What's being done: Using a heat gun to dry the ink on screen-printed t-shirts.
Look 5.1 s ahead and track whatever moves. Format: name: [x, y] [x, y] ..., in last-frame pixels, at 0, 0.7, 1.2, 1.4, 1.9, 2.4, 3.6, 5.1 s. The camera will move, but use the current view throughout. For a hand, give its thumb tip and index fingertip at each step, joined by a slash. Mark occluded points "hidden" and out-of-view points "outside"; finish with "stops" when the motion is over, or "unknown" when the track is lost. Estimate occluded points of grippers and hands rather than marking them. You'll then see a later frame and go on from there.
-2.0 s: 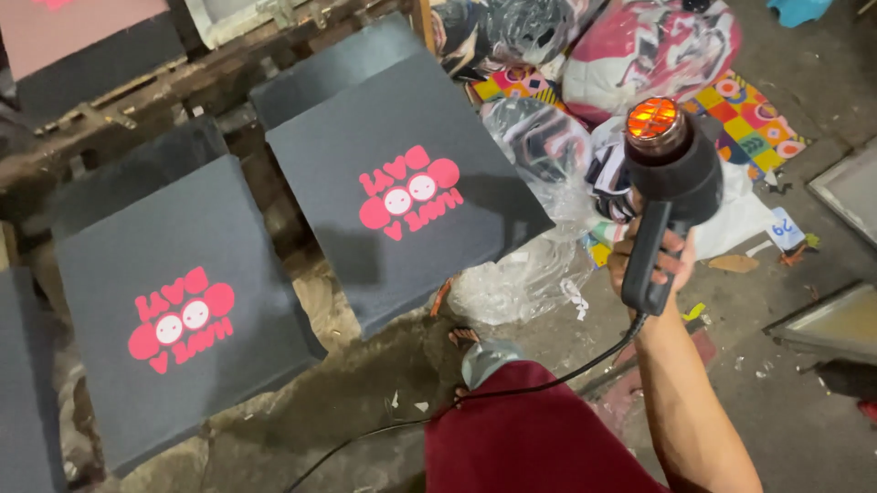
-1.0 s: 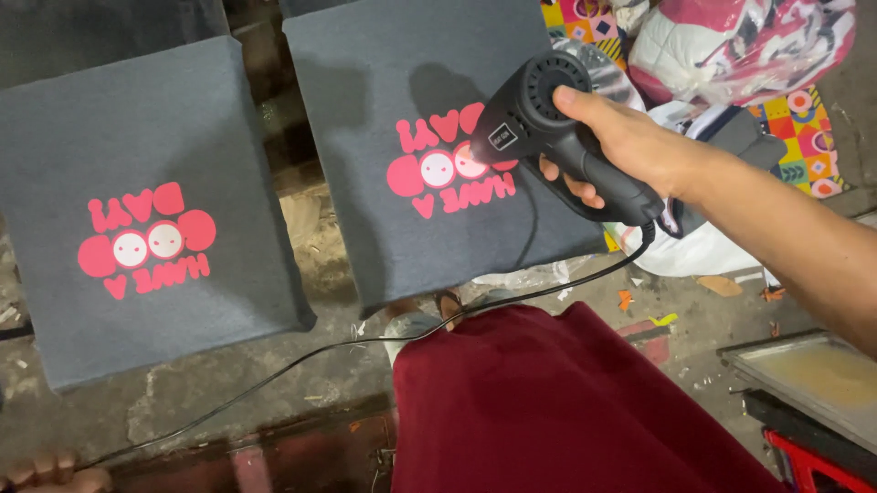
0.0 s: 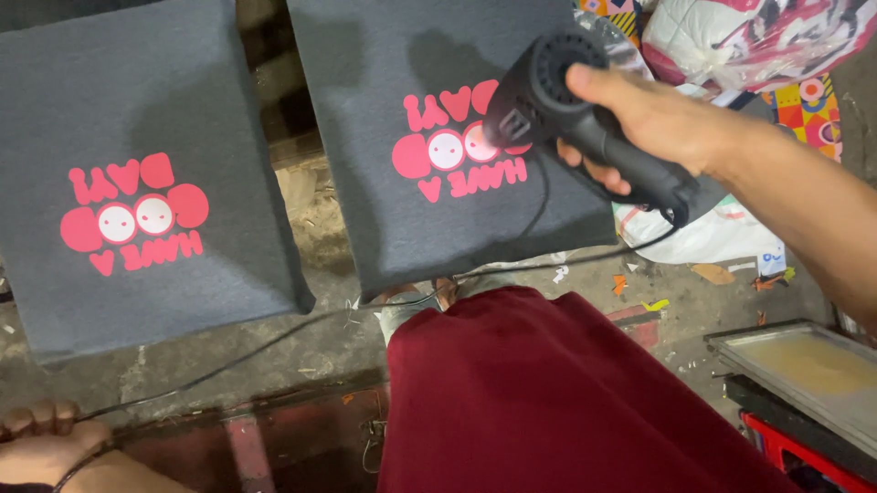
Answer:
black corded heat gun: [569, 110] [571, 89] [587, 115] [575, 111] [547, 93] [531, 112] [554, 92] [627, 71]
left hand: outside/[15, 432] outside/[23, 465] [47, 450]/[21, 454] [57, 429]/[35, 435] [15, 450]/[18, 475] [47, 457]/[42, 471] [62, 446]/[49, 450] [98, 449]/[121, 450]
right hand: [568, 73]/[566, 154] [567, 55]/[564, 132] [591, 77]/[587, 163] [575, 76]/[574, 159] [545, 56]/[545, 138] [521, 79]/[521, 119] [553, 55]/[553, 127] [632, 19]/[615, 111]

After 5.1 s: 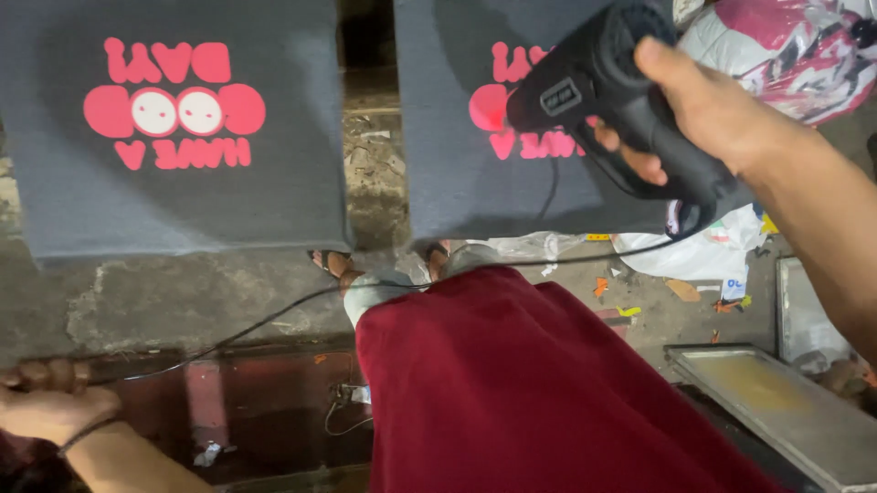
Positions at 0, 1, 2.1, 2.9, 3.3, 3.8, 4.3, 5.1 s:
black corded heat gun: [623, 89] [541, 27] [592, 51] [558, 42] [549, 32] [527, 49] [559, 49] [575, 19]
left hand: outside/[26, 387] [244, 297]/[233, 285] [261, 283]/[272, 305] [281, 292]/[294, 303] [293, 295]/[306, 297] [293, 296]/[307, 300] [294, 295]/[306, 296] [358, 270]/[365, 277]
right hand: [639, 38]/[605, 126] outside/[526, 41] [596, 3]/[583, 63] outside/[550, 32] outside/[547, 14] outside/[511, 49] outside/[541, 69] [525, 125]/outside

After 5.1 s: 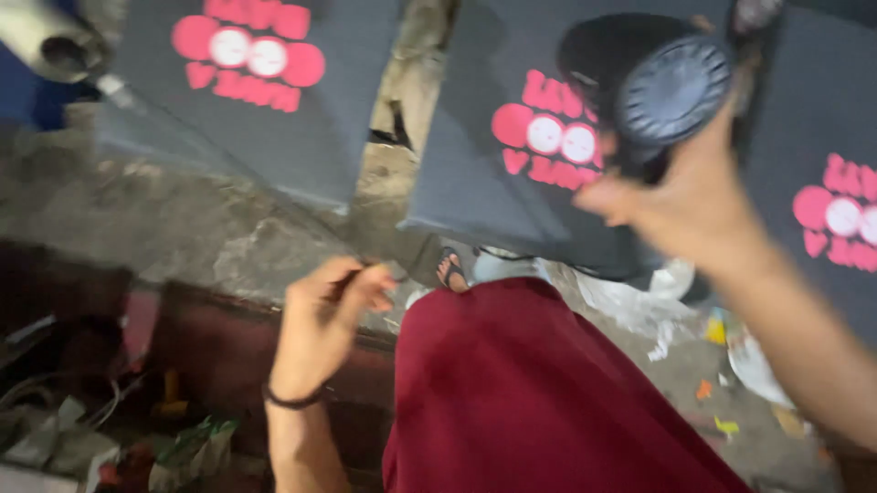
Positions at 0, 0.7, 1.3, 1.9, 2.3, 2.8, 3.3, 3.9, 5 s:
black corded heat gun: [658, 103] [458, 175] [610, 182] [671, 210] [661, 222] [637, 242] [642, 257] [649, 270] [639, 264]
cream extension cord with taped socket: [48, 38] [240, 58] [143, 350] [252, 354] [256, 349] [268, 343] [273, 336] [274, 335] [302, 330]
left hand: [381, 276]/[385, 285] [203, 90]/[197, 70] [114, 345]/[147, 296] [282, 380]/[292, 332] [280, 386]/[296, 343] [312, 375]/[296, 363] [314, 367]/[295, 361] [317, 368]/[300, 358] [342, 366]/[326, 355]
right hand: [582, 187]/[662, 78] [450, 243]/[485, 127] [613, 226]/[607, 197] [656, 238]/[676, 215] [640, 248]/[661, 219] [620, 274]/[643, 230] [628, 293]/[648, 258] [635, 305]/[653, 270] [636, 305]/[645, 264]

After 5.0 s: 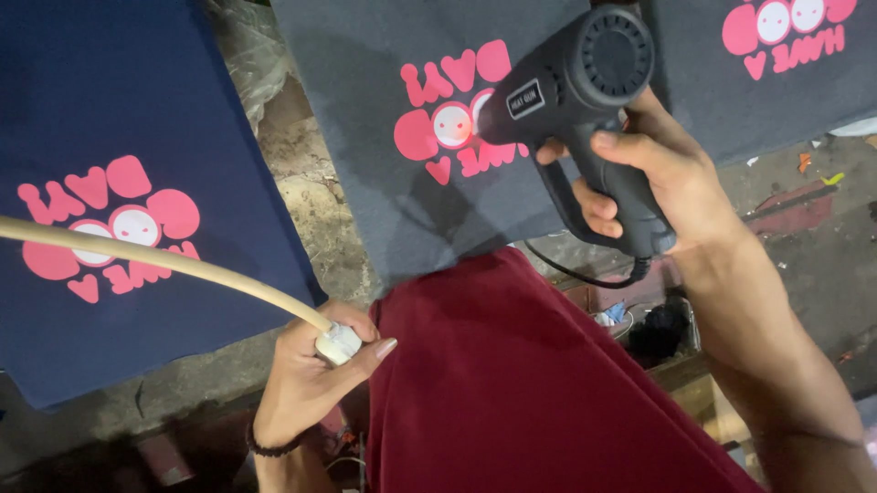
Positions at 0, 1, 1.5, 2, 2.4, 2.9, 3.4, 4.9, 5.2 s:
black corded heat gun: [582, 103] [552, 82] [588, 58] [557, 84] [616, 15] [546, 51] outside outside outside
cream extension cord with taped socket: [337, 342] [364, 343] [362, 346] [363, 337] [393, 326] [430, 331] [394, 383] [530, 58] [530, 53]
left hand: [389, 346]/[371, 347] [416, 343]/[397, 346] [414, 341]/[396, 346] [415, 335]/[396, 339] [442, 323]/[423, 328] [465, 316]/[407, 269] [428, 319]/[397, 320] [545, 50]/[536, 60] [545, 42]/[537, 55]
right hand: [599, 142]/[588, 100] [573, 117]/[548, 71] [597, 96]/[584, 50] [581, 118]/[555, 72] [628, 69]/[624, 23] [592, 105]/[534, 105] [548, 24]/outside outside outside

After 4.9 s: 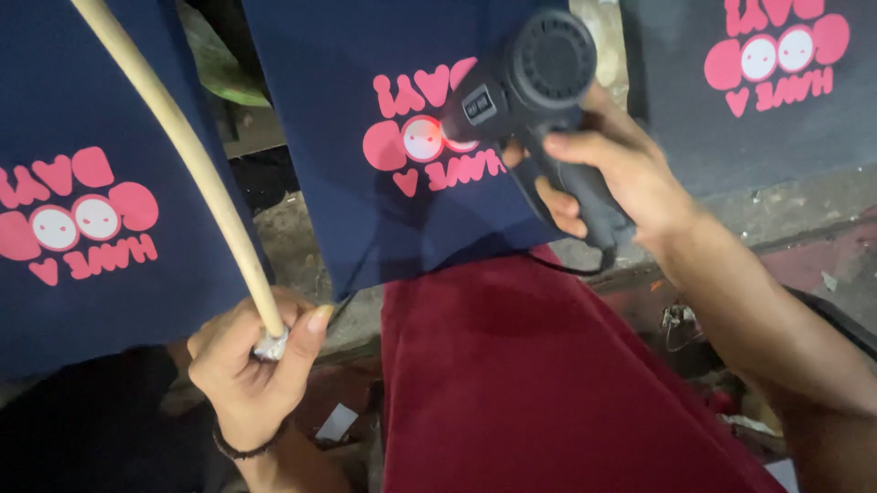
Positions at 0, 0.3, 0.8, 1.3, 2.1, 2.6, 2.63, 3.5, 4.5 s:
black corded heat gun: [537, 104] [532, 132] [515, 103] [442, 140] [447, 99] [452, 138] [449, 142] [581, 106] [345, 149]
cream extension cord with taped socket: [271, 342] [266, 337] [243, 351] [191, 363] [109, 368] [41, 428] [40, 432] outside outside
left hand: [322, 315]/[299, 335] [314, 305]/[296, 330] [298, 314]/[271, 345] [247, 324]/[225, 356] [171, 320]/[149, 354] [101, 372]/[100, 405] [100, 375]/[104, 405] outside outside
right hand: [549, 146]/[534, 92] [551, 169]/[530, 116] [523, 155]/[505, 99] [464, 182]/[434, 113] [460, 152]/[441, 92] [468, 175]/[451, 128] [464, 178]/[446, 142] [621, 182]/[564, 162] [357, 190]/[353, 143]

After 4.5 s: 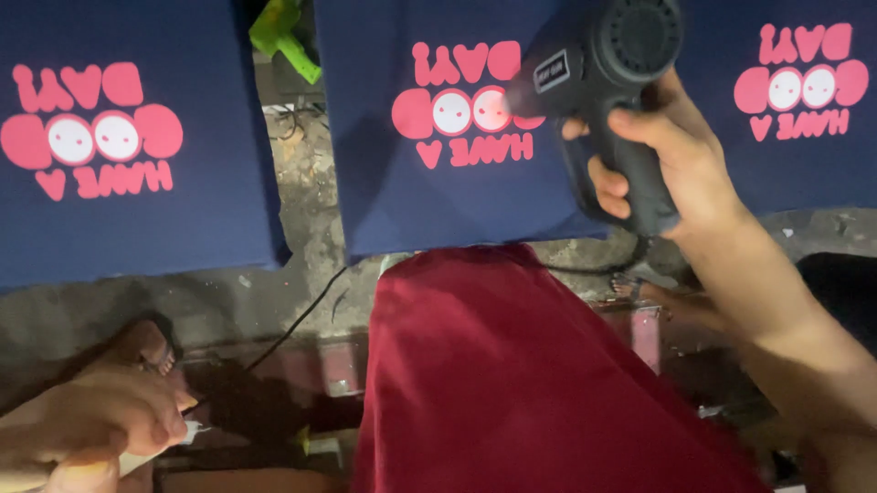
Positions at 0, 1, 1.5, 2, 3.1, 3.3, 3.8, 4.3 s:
black corded heat gun: [610, 79] [581, 56] [593, 67] [604, 93] [545, 66] [528, 51] [517, 72] [563, 61]
cream extension cord with taped socket: [137, 455] [122, 366] [109, 319] [99, 316] [59, 340] [79, 341] [77, 341] [61, 319]
left hand: [93, 448]/[158, 438] [80, 356]/[134, 361] [53, 302]/[69, 319] [78, 300]/[91, 313] [90, 296]/[128, 342] [113, 301]/[130, 350] [102, 333]/[104, 355] [99, 302]/[126, 327]
right hand: [614, 121]/[613, 77] [576, 92]/[582, 34] [582, 113]/[594, 38] [610, 130]/[600, 76] [546, 113]/[530, 48] [526, 104]/[513, 27] [534, 103]/[513, 61] [560, 113]/[554, 35]

